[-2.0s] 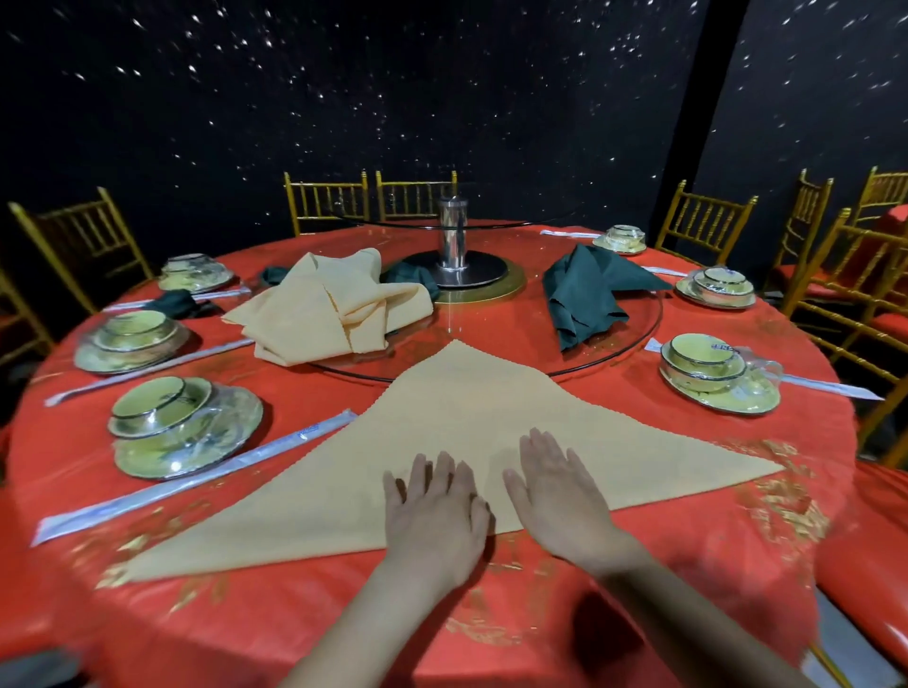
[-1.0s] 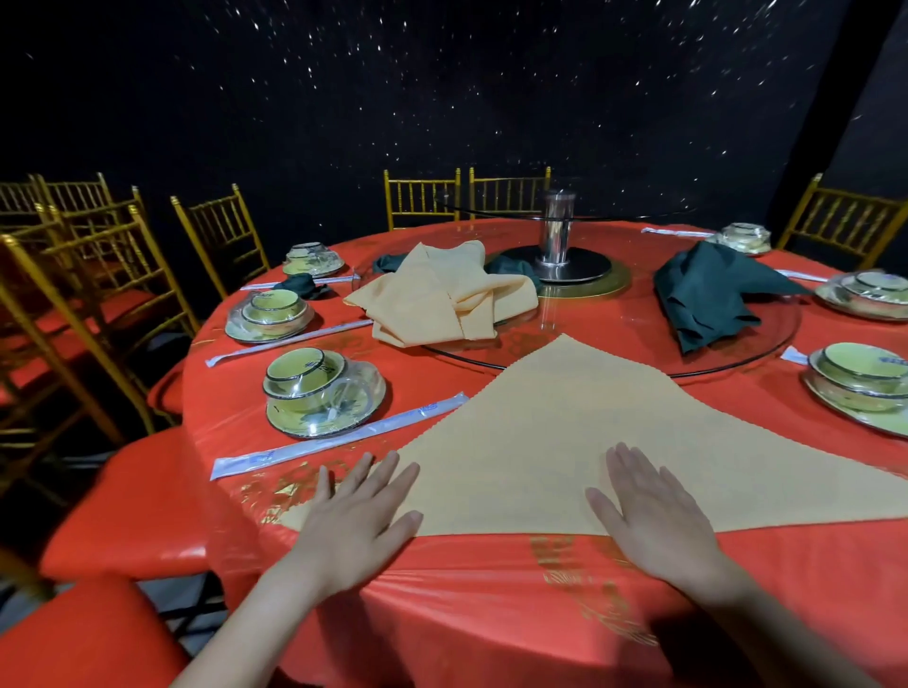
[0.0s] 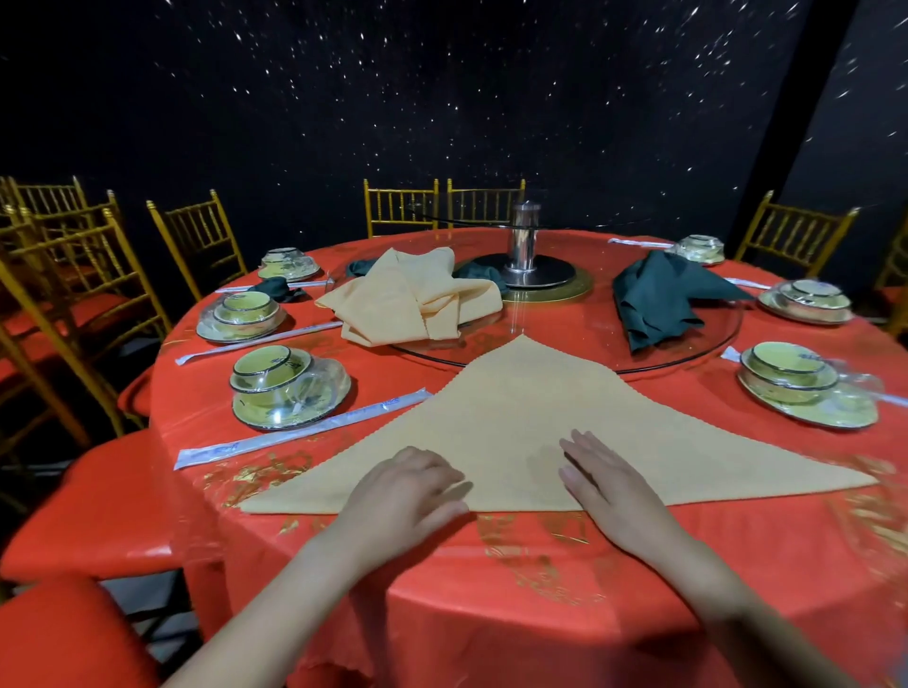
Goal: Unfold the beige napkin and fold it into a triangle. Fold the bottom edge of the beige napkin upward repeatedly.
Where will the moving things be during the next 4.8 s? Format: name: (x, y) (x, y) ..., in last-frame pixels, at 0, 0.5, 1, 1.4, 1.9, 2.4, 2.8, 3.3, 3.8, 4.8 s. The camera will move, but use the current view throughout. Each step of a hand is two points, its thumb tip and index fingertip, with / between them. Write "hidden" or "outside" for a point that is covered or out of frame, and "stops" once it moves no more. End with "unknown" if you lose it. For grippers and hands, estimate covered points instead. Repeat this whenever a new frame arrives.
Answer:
left hand: (472, 506)/(465, 481) (429, 508)/(422, 513) (446, 456)/(437, 455) (641, 550)/(624, 532) (669, 568)/(621, 527) (694, 557)/(650, 500) (717, 563)/(664, 485) (728, 562)/(670, 486) (729, 557)/(672, 481) (538, 537)/(529, 474)
right hand: (558, 467)/(555, 438) (618, 508)/(619, 512) (620, 481)/(655, 494) (622, 480)/(650, 487) (740, 489)/(752, 511) (775, 495)/(820, 517) (807, 485)/(853, 524) (782, 472)/(781, 469) (787, 530)/(743, 478) (604, 524)/(589, 457)

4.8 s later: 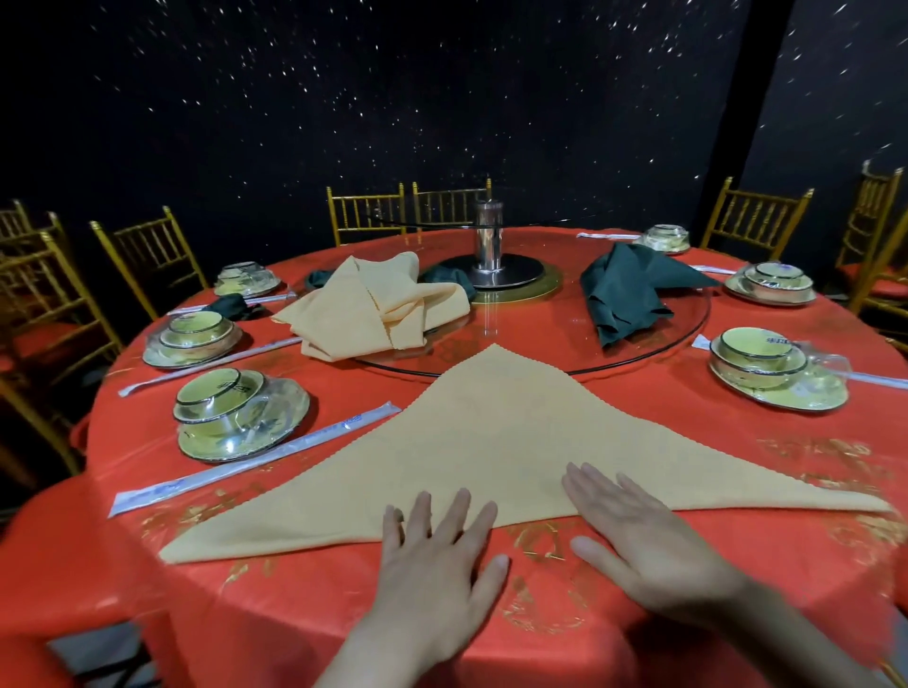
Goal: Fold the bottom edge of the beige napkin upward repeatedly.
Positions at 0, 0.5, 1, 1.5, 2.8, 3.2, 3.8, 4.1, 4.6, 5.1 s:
beige cloth napkin: (494, 454) (477, 456) (461, 454) (461, 454) (494, 454) stops
left hand: (507, 561)/(498, 488) (367, 536)/(374, 513) (286, 510)/(274, 531) (293, 499)/(272, 498) (422, 491)/(425, 496) (569, 540)/(553, 511) (576, 544)/(553, 468) (576, 543)/(554, 467) (577, 542)/(555, 463) (580, 527)/(555, 461)
right hand: (577, 539)/(561, 464) (517, 534)/(485, 474) (511, 537)/(486, 476) (514, 537)/(486, 477) (565, 484)/(585, 489) (565, 493)/(585, 491) (621, 522)/(582, 465) (662, 513)/(633, 463) (729, 500)/(705, 459) (689, 497)/(673, 441)

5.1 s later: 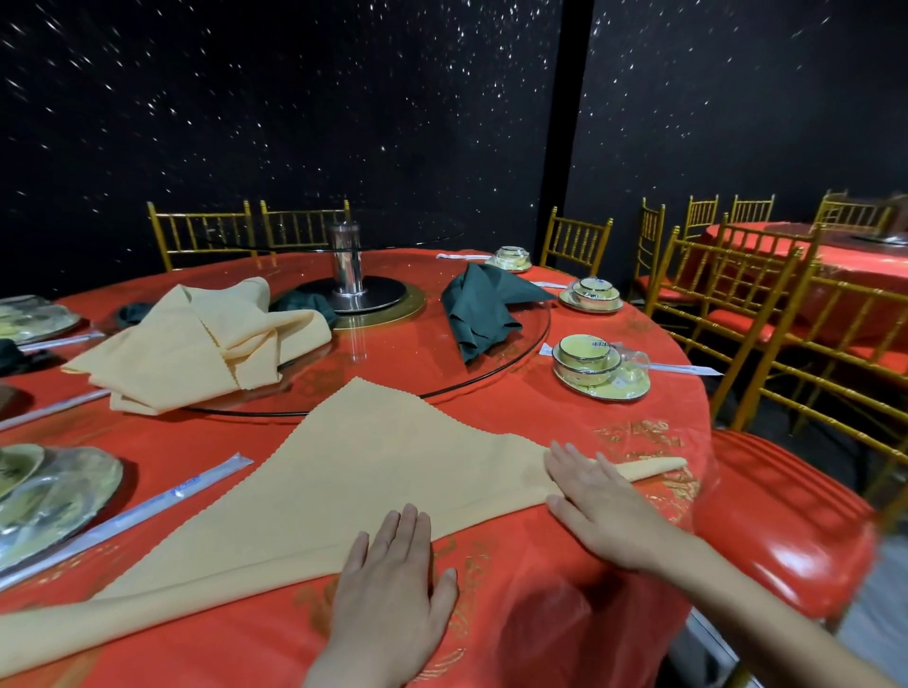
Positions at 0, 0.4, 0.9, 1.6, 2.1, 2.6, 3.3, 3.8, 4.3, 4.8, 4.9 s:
beige cloth napkin: (369, 491) (361, 485) (348, 497) (339, 505) (363, 490) (364, 498) (367, 490) (371, 492) (367, 495) (359, 491) (356, 494)
left hand: (454, 551)/(426, 487) (419, 574)/(398, 497) (232, 648)/(260, 547) (230, 631)/(223, 535) (311, 564)/(306, 581) (292, 546)/(300, 541) (434, 560)/(419, 496) (438, 568)/(423, 490) (438, 561)/(425, 492) (416, 576)/(410, 498) (395, 576)/(388, 501)
right hand: (544, 498)/(530, 446) (443, 544)/(415, 482) (454, 556)/(422, 481) (458, 555)/(421, 482) (433, 537)/(425, 514) (437, 512)/(442, 523) (450, 516)/(446, 495) (547, 491)/(554, 453) (589, 475)/(614, 445) (443, 543)/(419, 482) (447, 548)/(421, 482)

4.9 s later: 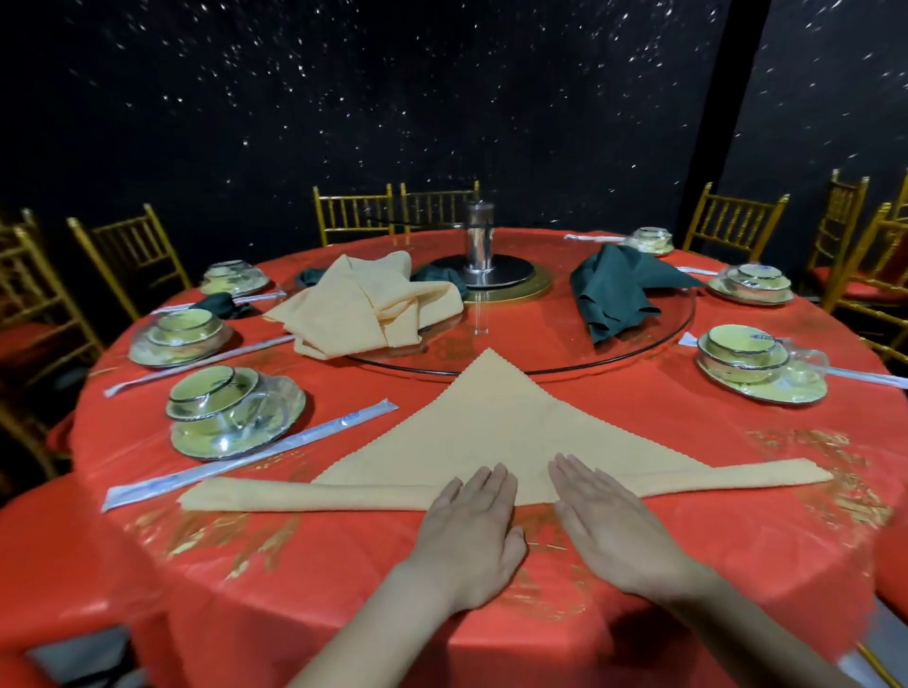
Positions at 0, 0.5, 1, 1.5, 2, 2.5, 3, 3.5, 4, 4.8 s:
left hand: (525, 524)/(517, 460) (387, 543)/(397, 473) (289, 562)/(299, 483) (408, 508)/(408, 486) (429, 506)/(424, 510) (436, 473)/(434, 471) (580, 528)/(554, 460) (579, 526)/(557, 455) (591, 529)/(558, 455) (573, 520)/(541, 453)
right hand: (579, 509)/(548, 449) (568, 511)/(545, 450) (575, 515)/(546, 450) (567, 512)/(545, 450) (571, 496)/(575, 499) (569, 484)/(580, 485) (583, 496)/(570, 454) (677, 498)/(641, 447) (719, 489)/(721, 452) (563, 503)/(535, 454)

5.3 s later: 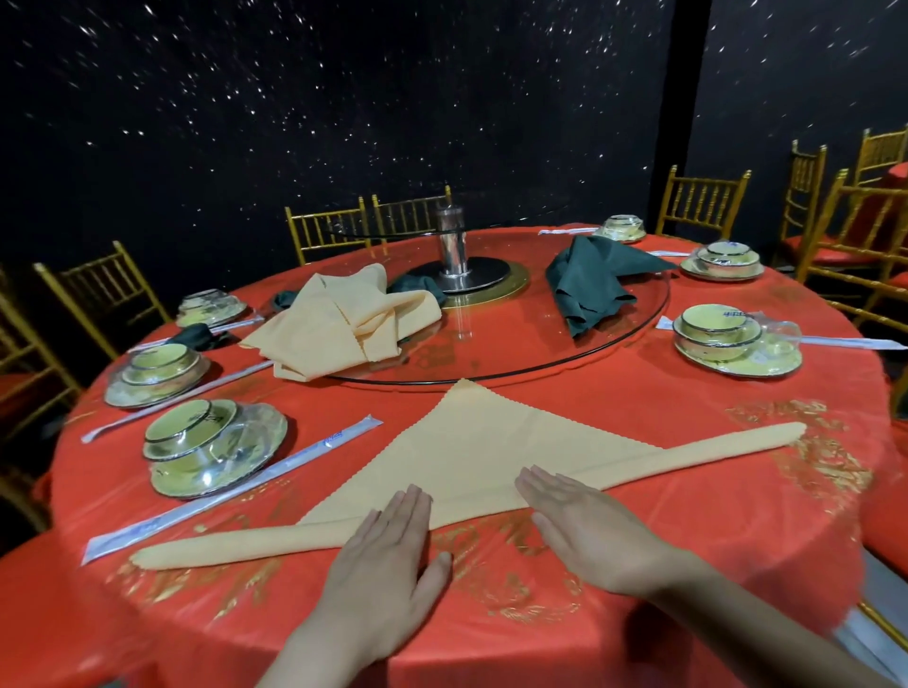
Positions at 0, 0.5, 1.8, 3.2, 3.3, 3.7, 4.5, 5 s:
beige cloth napkin: (475, 468) (462, 475) (469, 470) (480, 473) (479, 472) (478, 472) (470, 472) (458, 477)
left hand: (443, 568)/(428, 477) (303, 586)/(300, 501) (403, 521)/(402, 526) (549, 535)/(523, 520) (544, 529)/(520, 531) (553, 537)/(530, 462) (549, 530)/(522, 464) (467, 574)/(437, 482)
right hand: (536, 517)/(508, 466) (530, 521)/(508, 470) (537, 495)/(541, 496) (618, 487)/(594, 442) (632, 481)/(611, 437) (697, 460)/(696, 427) (555, 495)/(532, 446) (497, 524)/(477, 471)

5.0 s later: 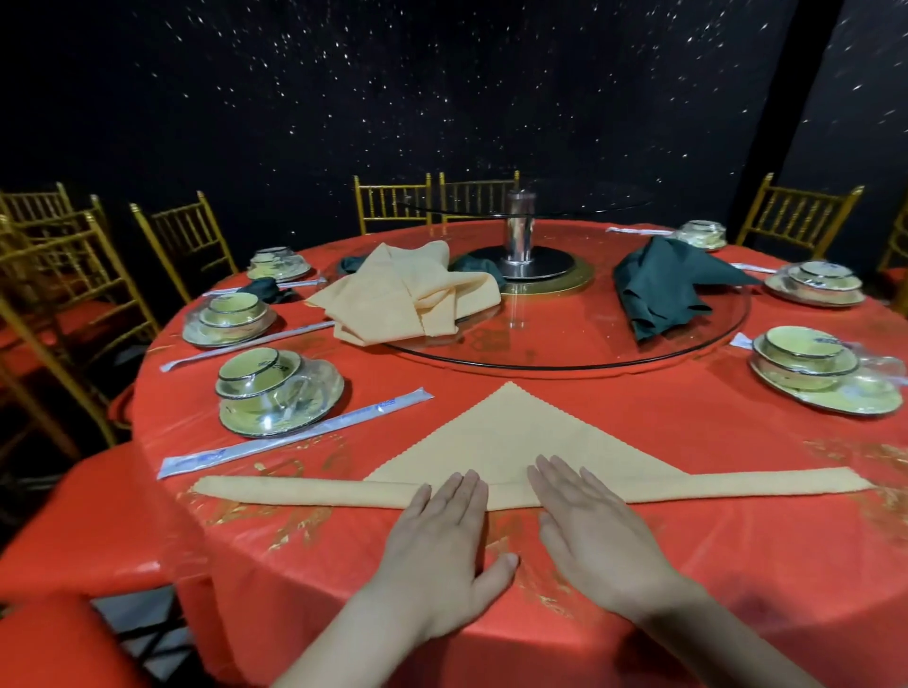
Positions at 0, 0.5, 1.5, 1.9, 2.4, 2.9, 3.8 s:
left hand: (512, 557)/(487, 464) (335, 536)/(323, 460) (459, 485)/(462, 480) (447, 471)/(456, 470) (593, 513)/(570, 447) stops
right hand: (546, 515)/(527, 460) (548, 529)/(540, 504) (571, 496)/(569, 486) (572, 479)/(573, 477) (585, 485)/(571, 484) (653, 494)/(645, 444) (609, 480)/(588, 441)

